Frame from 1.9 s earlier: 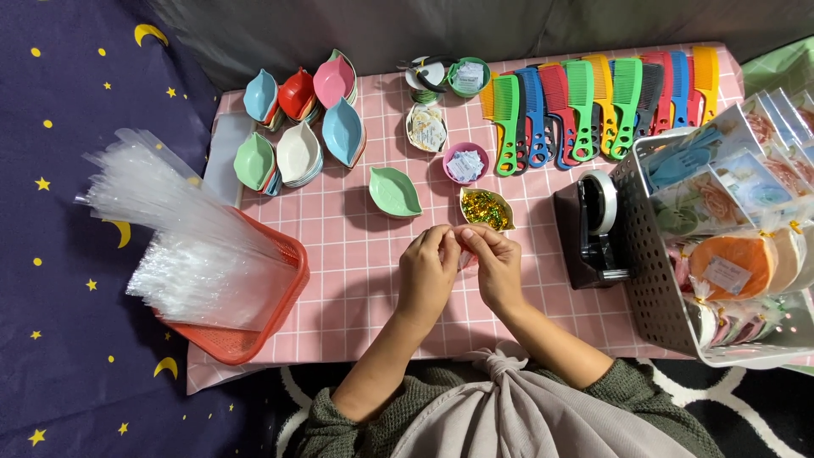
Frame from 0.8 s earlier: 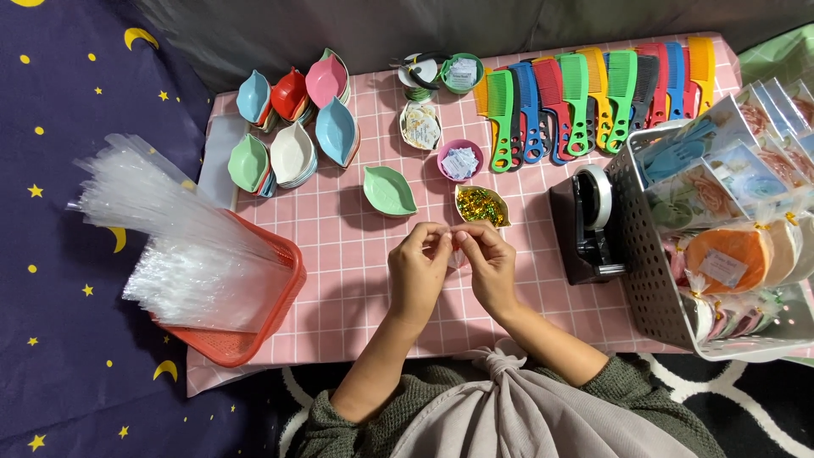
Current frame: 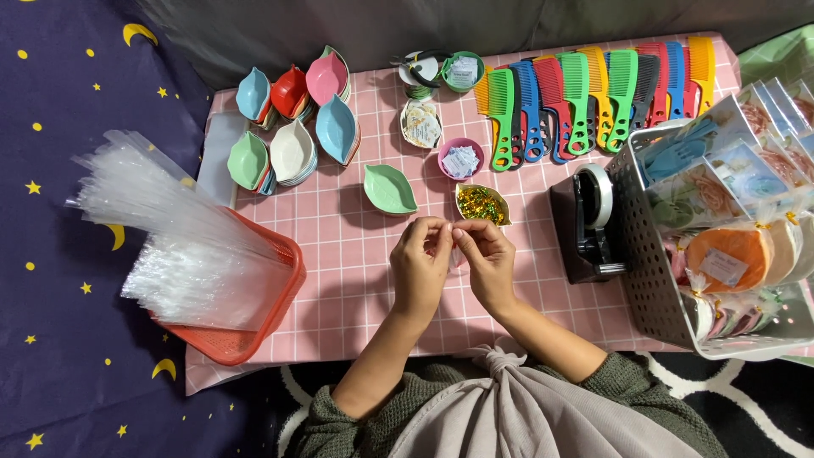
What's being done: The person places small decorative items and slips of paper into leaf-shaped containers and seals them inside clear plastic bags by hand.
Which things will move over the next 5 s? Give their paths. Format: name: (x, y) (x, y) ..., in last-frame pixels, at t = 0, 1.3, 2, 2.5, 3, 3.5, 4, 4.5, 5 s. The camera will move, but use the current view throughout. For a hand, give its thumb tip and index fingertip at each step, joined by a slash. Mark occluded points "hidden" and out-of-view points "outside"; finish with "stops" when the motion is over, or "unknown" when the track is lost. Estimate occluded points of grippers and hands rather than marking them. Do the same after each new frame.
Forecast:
left hand: (446, 226)/(445, 227) (450, 246)/(454, 237) (432, 234)/(433, 230) (431, 234)/(434, 230) (422, 226)/(425, 226) (420, 221)/(423, 221) (422, 220)/(429, 220) stops
right hand: (456, 230)/(455, 225) (445, 238)/(443, 233) (447, 280)/(440, 250) (438, 290)/(437, 253) (441, 294)/(457, 234) (462, 293)/(456, 238) (509, 218)/(508, 215) (501, 219)/(500, 207) (492, 211)/(489, 197)

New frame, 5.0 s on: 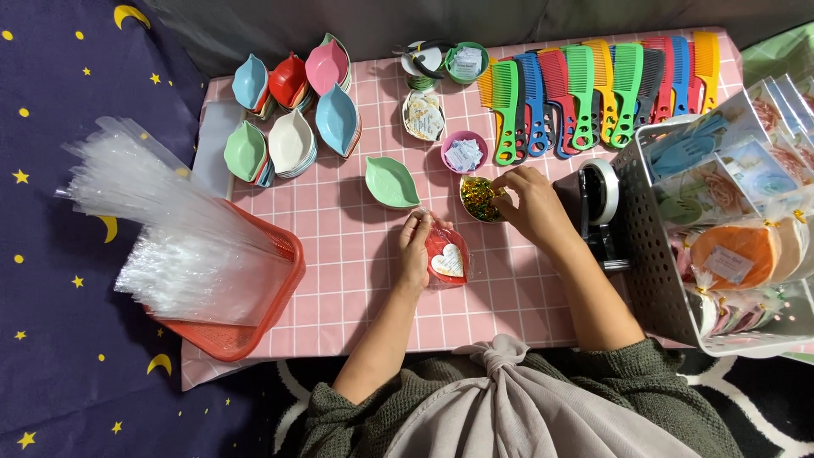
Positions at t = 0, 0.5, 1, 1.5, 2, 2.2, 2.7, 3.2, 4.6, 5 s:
red leaf dish with heart tag in clear bag: (445, 256) (451, 262) (461, 251) (461, 262) (465, 245) (468, 246) (469, 249) (470, 251) (463, 254) (464, 255)
gold twist tie: hidden (485, 207) (479, 217) (477, 224) (479, 223) (470, 225) (465, 226) (468, 225) (461, 230) (461, 231)
left hand: (428, 216)/(434, 217) (443, 218)/(448, 220) (465, 227)/(471, 229) (464, 223)/(470, 228) (459, 225)/(461, 224) (466, 225)/(467, 223) (462, 225)/(461, 219) (461, 228)/(464, 223) (455, 237)/(458, 230) (454, 240)/(459, 235)
right hand: (497, 205)/(495, 191) (488, 211)/(487, 204) (483, 217)/(482, 217) (474, 224)/(475, 223) (487, 222)/(487, 222) (473, 241)/(472, 238) (468, 231)/(471, 228) (468, 228)/(469, 225) (460, 231)/(460, 226) (461, 230)/(460, 226)

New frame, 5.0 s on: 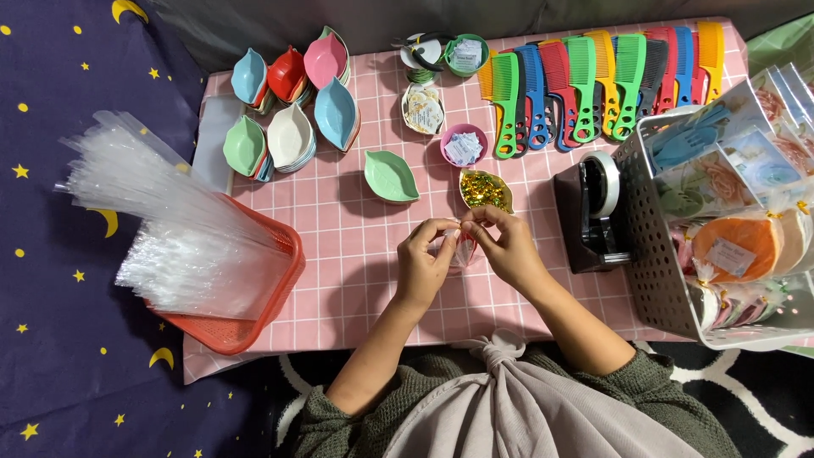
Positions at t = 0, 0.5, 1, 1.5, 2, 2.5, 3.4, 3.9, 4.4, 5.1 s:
red leaf dish with heart tag in clear bag: (463, 249) (462, 254) (470, 252) (463, 251) (454, 255) (457, 256) (455, 256) (508, 275) (811, 255) (724, 256)
left hand: (453, 234)/(458, 229) (449, 232)/(453, 228) (452, 233)/(451, 227) (441, 235)/(439, 230) (429, 235)/(431, 227) (430, 237)/(432, 232) (431, 240)/(433, 234) (475, 254)/(475, 234) (366, 222)/(360, 209) (362, 219)/(352, 205)
right hand: (460, 224)/(459, 220) (459, 225)/(460, 222) (456, 238)/(454, 229) (448, 253)/(448, 241) (462, 260)/(448, 239) (454, 284)/(448, 255) (455, 294)/(454, 254) (491, 285)/(502, 260) (802, 218)/outside outside

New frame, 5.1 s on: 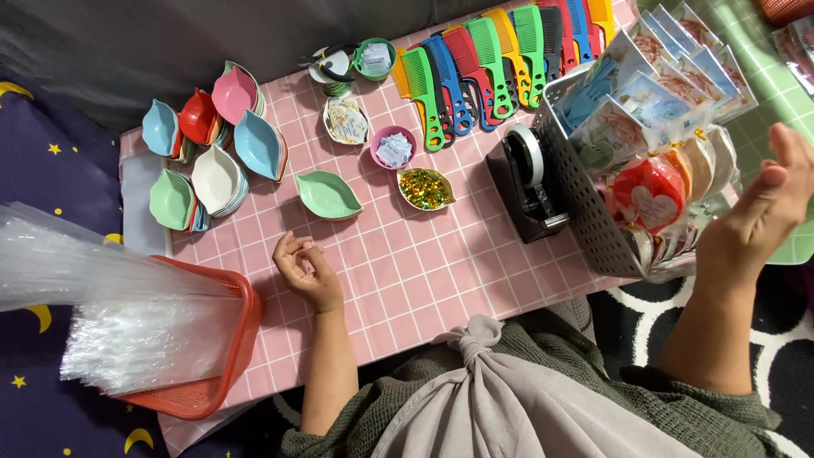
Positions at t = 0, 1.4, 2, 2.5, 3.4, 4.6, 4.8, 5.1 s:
green leaf dish: (327, 195) (327, 195) (327, 195) (327, 195) (379, 141) (385, 209) (387, 229) (384, 238)
clear plastic bag: hidden hidden hidden hidden (361, 242) (380, 248) (387, 262) (386, 268)
left hand: (304, 246)/(291, 235) (212, 339)/(211, 340) (162, 358)/(146, 378) (133, 380)/(128, 375) (337, 230)/(344, 225) (374, 241)/(364, 219) (371, 275)/(363, 255) (374, 270)/(372, 263)
right hand: (766, 175)/(768, 128) (522, 248)/(517, 218) (341, 179)/(341, 175) (337, 175)/(332, 174) (416, 133)/(398, 83) (390, 175)/(386, 169) (392, 196)/(391, 189) (390, 208)/(392, 203)

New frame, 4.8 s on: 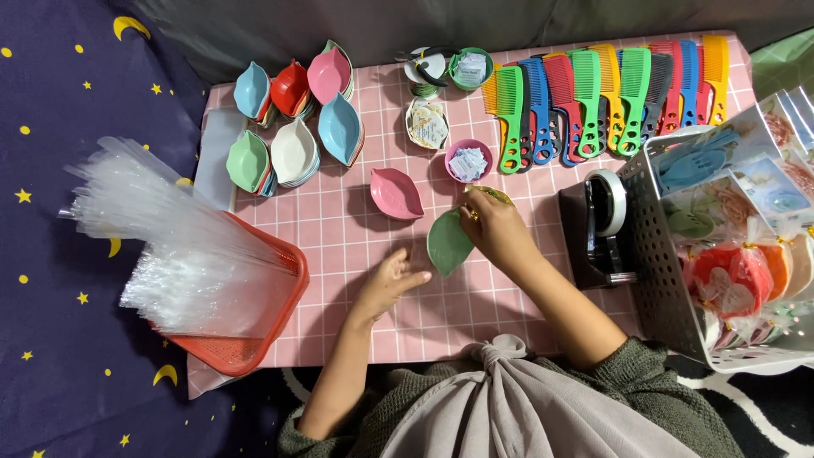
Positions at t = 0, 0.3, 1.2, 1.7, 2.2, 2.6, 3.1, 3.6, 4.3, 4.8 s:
clear plastic bag: (438, 272) (436, 278) (456, 268) (448, 264) stops
small white paper slip: hidden hidden hidden hidden hidden (479, 152) (472, 157) (451, 217) (445, 248) (443, 246)
left hand: (416, 279)/(412, 257) (423, 276)/(422, 268) (440, 263)/(443, 246) (435, 247)/(437, 241) (431, 247)/(438, 240) (432, 246)/(438, 241) (432, 246)/(437, 239) (435, 251)/(439, 243) (436, 250)/(440, 241) (434, 224)/(442, 212)
right hand: (461, 210)/(463, 203) (456, 221)/(460, 217) (464, 215)/(464, 214) (482, 164)/(481, 161) (483, 158)/(483, 151) (486, 154)/(486, 151) (481, 163)/(476, 151) (453, 208)/(448, 204) (452, 228)/(447, 216) (450, 212)/(452, 211)

